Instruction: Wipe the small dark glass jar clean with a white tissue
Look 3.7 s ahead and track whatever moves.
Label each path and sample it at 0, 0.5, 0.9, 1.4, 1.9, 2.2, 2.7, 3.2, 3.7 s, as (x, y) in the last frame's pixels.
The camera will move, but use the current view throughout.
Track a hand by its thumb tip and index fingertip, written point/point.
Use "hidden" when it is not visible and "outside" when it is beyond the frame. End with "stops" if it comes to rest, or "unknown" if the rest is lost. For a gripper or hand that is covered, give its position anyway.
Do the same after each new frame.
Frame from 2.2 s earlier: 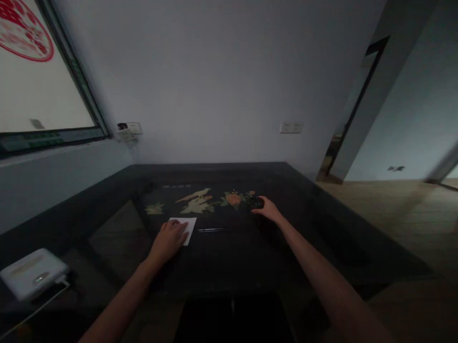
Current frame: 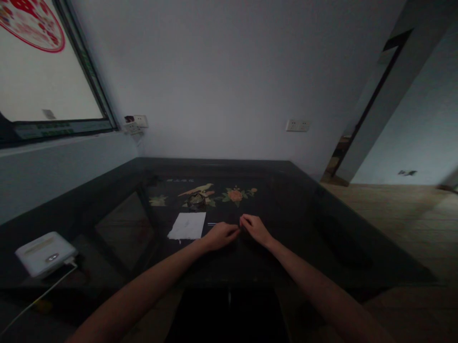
right hand: (240, 216)/(242, 225) (237, 223)/(241, 231) (237, 223)/(240, 231) (237, 223)/(240, 231) (237, 223)/(240, 231) (237, 224)/(239, 231) (237, 224)/(239, 231) (237, 224)/(239, 231) (239, 229)/(237, 232)

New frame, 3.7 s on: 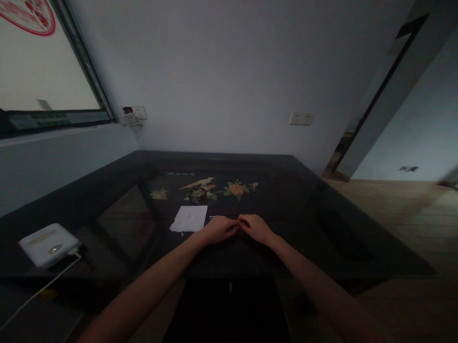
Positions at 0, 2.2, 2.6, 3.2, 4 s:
left hand: (237, 229)/(238, 231) (236, 230)/(233, 234) (236, 231)/(233, 234) (191, 194)/(192, 200) (200, 200)/(192, 188)

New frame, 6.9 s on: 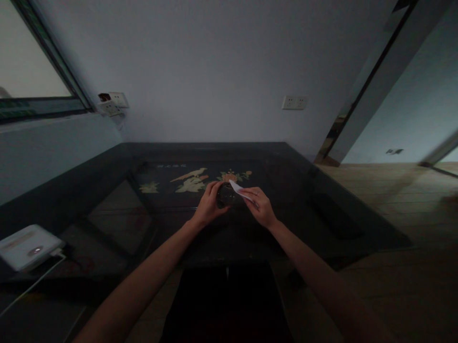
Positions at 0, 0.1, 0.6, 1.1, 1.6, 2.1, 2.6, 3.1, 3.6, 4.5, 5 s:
white tissue: (241, 191) (238, 191) (238, 196) (235, 205) (237, 199) (235, 207) (236, 198) (237, 202) (237, 204) (237, 204) (235, 200)
left hand: (229, 205)/(225, 183) (229, 206)/(226, 183) (225, 206)/(226, 183) (224, 207)/(229, 186) (222, 205)/(229, 185) (222, 205)/(229, 185) (227, 206)/(229, 185) (229, 207)/(227, 183) (227, 196)/(228, 182) (225, 199)/(222, 178) (220, 189)/(228, 190)
right hand: (245, 200)/(237, 193) (241, 204)/(231, 198) (235, 213)/(226, 199) (230, 217)/(224, 204) (237, 210)/(224, 201) (229, 213)/(224, 203) (235, 207)/(224, 203) (235, 208)/(228, 203) (231, 207)/(226, 200) (231, 211)/(227, 198) (235, 208)/(224, 204)

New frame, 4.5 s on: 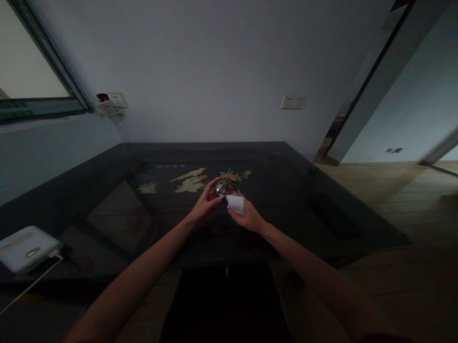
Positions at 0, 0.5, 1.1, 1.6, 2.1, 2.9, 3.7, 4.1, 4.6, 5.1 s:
small dark glass jar: (225, 190) (224, 196) (226, 191) (222, 197) (227, 196) (227, 195) (222, 200) (224, 202) (223, 195) (221, 200)
white tissue: (235, 204) (234, 200) (228, 207) (231, 201) (231, 205) (233, 204) (235, 199) (237, 198) (225, 206) (233, 201)
left hand: (223, 199)/(221, 179) (218, 189)/(227, 190) (218, 192)/(223, 183) (217, 188)/(226, 191) (221, 195)/(232, 192) (222, 200)/(230, 190) (218, 188)/(232, 199) (220, 189)/(233, 199) (215, 187)/(226, 190) (217, 186)/(230, 196)
right hand: (229, 211)/(226, 199) (234, 208)/(223, 204) (227, 214)/(218, 199) (230, 208)/(221, 204) (231, 207)/(223, 204) (230, 210)/(220, 201) (235, 206)/(230, 210) (236, 208)/(228, 207) (222, 214)/(216, 207) (232, 208)/(225, 208)

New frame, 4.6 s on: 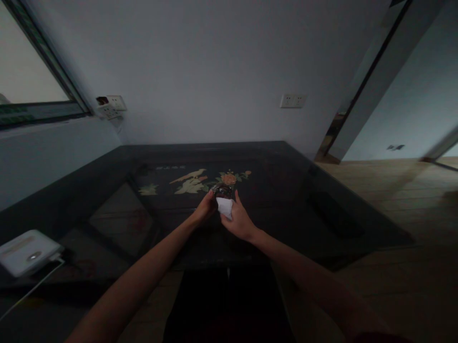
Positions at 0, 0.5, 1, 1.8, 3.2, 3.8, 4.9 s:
white tissue: (225, 207) (233, 201) (234, 195) (227, 205) (233, 203) (232, 205) (227, 210)
left hand: (215, 188)/(226, 190) (217, 187)/(230, 196) (220, 189)/(226, 203) (217, 188)/(227, 190) (220, 201)/(229, 191) (219, 203)/(224, 190) (212, 190)/(229, 201)
right hand: (222, 215)/(216, 208) (232, 209)/(225, 208) (232, 206)/(225, 206) (222, 211)/(217, 203) (226, 205)/(223, 202) (225, 208)/(222, 204) (223, 215)/(222, 214)

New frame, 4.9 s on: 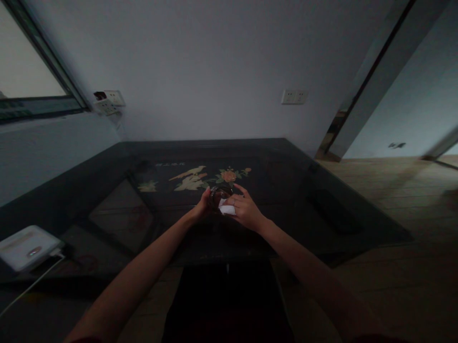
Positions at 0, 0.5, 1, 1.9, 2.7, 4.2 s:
left hand: (211, 186)/(229, 197) (209, 183)/(226, 195) (223, 190)/(229, 188) (210, 187)/(227, 198) (209, 188)/(225, 191) (208, 185)/(226, 191)
right hand: (223, 212)/(222, 211) (235, 206)/(218, 197) (229, 206)/(217, 198) (216, 221)/(212, 208) (212, 222)/(214, 195) (211, 219)/(213, 198)

